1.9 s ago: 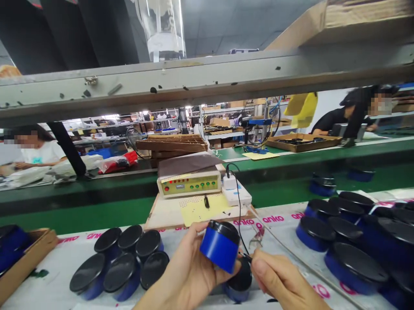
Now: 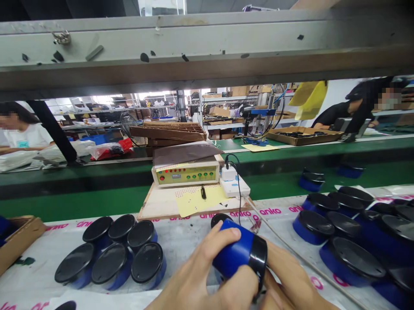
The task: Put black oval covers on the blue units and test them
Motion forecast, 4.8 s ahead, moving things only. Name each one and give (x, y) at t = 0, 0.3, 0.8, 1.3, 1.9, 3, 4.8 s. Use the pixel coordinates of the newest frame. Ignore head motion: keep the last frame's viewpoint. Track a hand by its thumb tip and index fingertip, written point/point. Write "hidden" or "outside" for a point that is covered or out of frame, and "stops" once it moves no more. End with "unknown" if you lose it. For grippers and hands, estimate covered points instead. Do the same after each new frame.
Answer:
black charging cable: (240, 200) (240, 199) (288, 225) (311, 261) (260, 205) (258, 211) (279, 229)
blue unit with black top: (239, 254) (231, 255) (257, 224) (253, 226) (249, 228) stops
blue unit with black top: hidden hidden (327, 231) (288, 224) (234, 241) (236, 243) (276, 271)
left hand: (240, 279)/(272, 287) (234, 280)/(262, 249) (263, 241)/(266, 204) (294, 259)/(295, 210) (223, 210)/(249, 219) (256, 266)/(229, 209) (287, 300)/(282, 242)
right hand: (257, 265)/(249, 271) (253, 272)/(250, 281) (340, 186)/(331, 195) (283, 211)/(302, 223) (276, 269)/(265, 275) (268, 263)/(277, 287) (298, 214)/(291, 215)

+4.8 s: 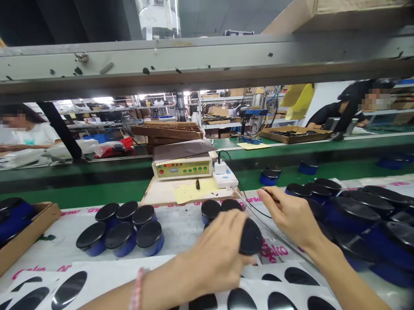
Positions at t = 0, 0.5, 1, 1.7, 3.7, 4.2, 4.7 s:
black charging cable: (251, 205) (243, 193) (237, 187) (238, 187) (243, 203) (247, 202) (235, 192)
blue unit with black top: (211, 211) (211, 211) (211, 211) (206, 209) (197, 211) (200, 209) hidden
blue unit with black top: (217, 243) (217, 243) (217, 243) (212, 236) (215, 239) (215, 239) hidden
right hand: (264, 191)/(262, 195) (251, 197)/(249, 199) (237, 202)/(248, 210) (204, 213)/(210, 209) (197, 211)/(202, 209) (197, 213)/(201, 210) (202, 198)/(200, 195)

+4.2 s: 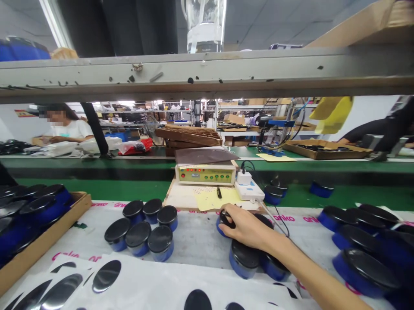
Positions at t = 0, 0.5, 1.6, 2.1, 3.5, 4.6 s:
black charging cable: (283, 222) (271, 209) (263, 193) (298, 239) (278, 219) (274, 214)
blue unit with black top: (263, 223) hidden (254, 223) (241, 221) stops
blue unit with black top: (226, 221) hidden (185, 219) stops
blue unit with black top: (245, 257) hidden (244, 257) (234, 242) (234, 243) (224, 231)
right hand: (222, 225)/(228, 222) (231, 210)/(228, 206) (252, 228)/(256, 221) (253, 195)/(257, 197) (258, 182)/(260, 178) (229, 236)/(235, 236)

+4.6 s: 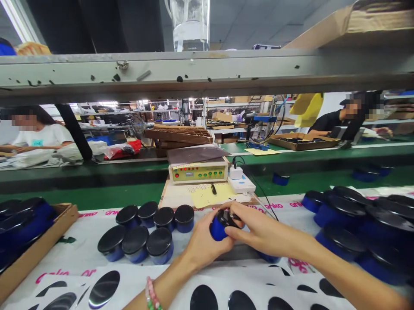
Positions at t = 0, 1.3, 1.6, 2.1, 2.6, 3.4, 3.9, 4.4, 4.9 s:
black charging cable: (268, 202) (273, 205) (270, 201) (278, 213) (261, 194) (263, 194) (272, 200) (249, 166) (257, 185)
blue unit with black top: (269, 255) (260, 231) (258, 230) (252, 232) (254, 233) (261, 230) stops
blue unit with black top: (223, 225) (235, 237) (234, 236) (229, 233) (229, 234) (238, 239) (238, 237) (242, 237) (242, 237)
blue unit with black top: (281, 177) (281, 177) (281, 177) (281, 177) (281, 177) (281, 177) (265, 173) (235, 210) (234, 192)
left hand: (233, 237)/(231, 213) (241, 258)/(234, 221) (238, 254)/(233, 223) (235, 244)/(229, 218) (239, 246)/(229, 220) (242, 259)/(234, 224) (240, 256)/(233, 221) (219, 199)/(227, 192) (213, 194)/(222, 194)
right hand: (229, 228)/(234, 227) (268, 244)/(269, 235) (254, 232)/(262, 231) (250, 231)/(252, 231) (248, 221)/(255, 221) (234, 218)/(229, 212) (258, 168)/(262, 165) (240, 206)/(242, 206) (246, 208)/(252, 228)

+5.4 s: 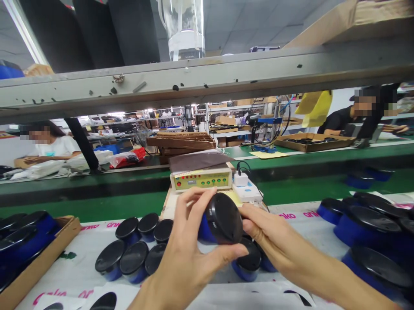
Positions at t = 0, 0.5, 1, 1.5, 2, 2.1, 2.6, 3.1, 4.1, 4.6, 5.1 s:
black charging cable: (261, 196) (258, 195) (259, 196) (258, 194) (265, 214) (264, 214) (259, 207) (258, 204) (280, 237) (301, 244) (261, 199)
blue unit with black top: (267, 262) (267, 262) (267, 262) (267, 262) (267, 262) (267, 262) (267, 262) (267, 262) (267, 262) (267, 262) (266, 252)
blue unit with black top: (246, 261) (246, 261) (246, 261) (246, 261) (246, 261) (246, 261) (246, 261) (246, 261) (246, 261) (240, 250) (240, 257)
blue unit with black top: (221, 220) (211, 219) (215, 224) (208, 222) (228, 249) (227, 249) (228, 251) (231, 253) (243, 198) (263, 218) (259, 222)
left hand: (236, 244)/(215, 194) (220, 237)/(242, 241) (236, 253)/(215, 207) (217, 229)/(213, 194) (231, 245)/(227, 217) (229, 245)/(226, 216) (224, 245)/(223, 214) (235, 250)/(223, 213) (236, 246)/(225, 202) (247, 276)/(237, 233) (250, 285)/(240, 240)
right hand: (241, 222)/(234, 229) (240, 228)/(237, 235) (244, 227)/(239, 237) (258, 218)/(258, 222) (231, 254)/(218, 214) (232, 253)/(218, 211) (239, 258)/(229, 206) (239, 265)/(249, 252) (252, 200)/(253, 188) (256, 216)/(262, 212) (266, 245)/(264, 233)

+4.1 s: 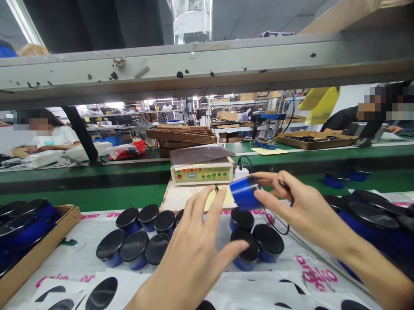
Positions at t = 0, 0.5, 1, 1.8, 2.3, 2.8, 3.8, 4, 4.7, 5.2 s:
black charging cable: (282, 230) (300, 238) (262, 194) (261, 187) (263, 196) (287, 245) (265, 213) (267, 215) (305, 227) (310, 222)
blue unit with black top: (242, 220) (242, 220) (242, 220) (240, 217) (231, 228) (187, 257) (179, 255) (180, 249) (181, 243) hidden
blue unit with black top: (268, 242) (268, 242) (265, 245) (274, 253) stops
blue unit with black top: (245, 249) (239, 242) (239, 249) (245, 258) (245, 258) (245, 258) (245, 258) (245, 258) (247, 259) (256, 223)
blue unit with black top: (246, 191) (263, 212) (259, 216) stops
left hand: (238, 237)/(228, 195) (245, 266)/(236, 226) (248, 275)/(240, 232) (232, 238)/(223, 211) (242, 243)/(236, 211) (178, 275)/(193, 233) (150, 212)/(150, 207) (173, 210)/(174, 203) (251, 287)/(245, 235) (267, 229)/(261, 194)
right hand: (256, 194)/(256, 182) (256, 210)/(263, 206) (265, 237)/(264, 227) (233, 223)/(240, 216) (225, 221)/(228, 217) (235, 206)/(238, 199) (185, 256)/(190, 232) (194, 264)/(190, 237) (281, 203)/(285, 198) (282, 228)/(278, 230)

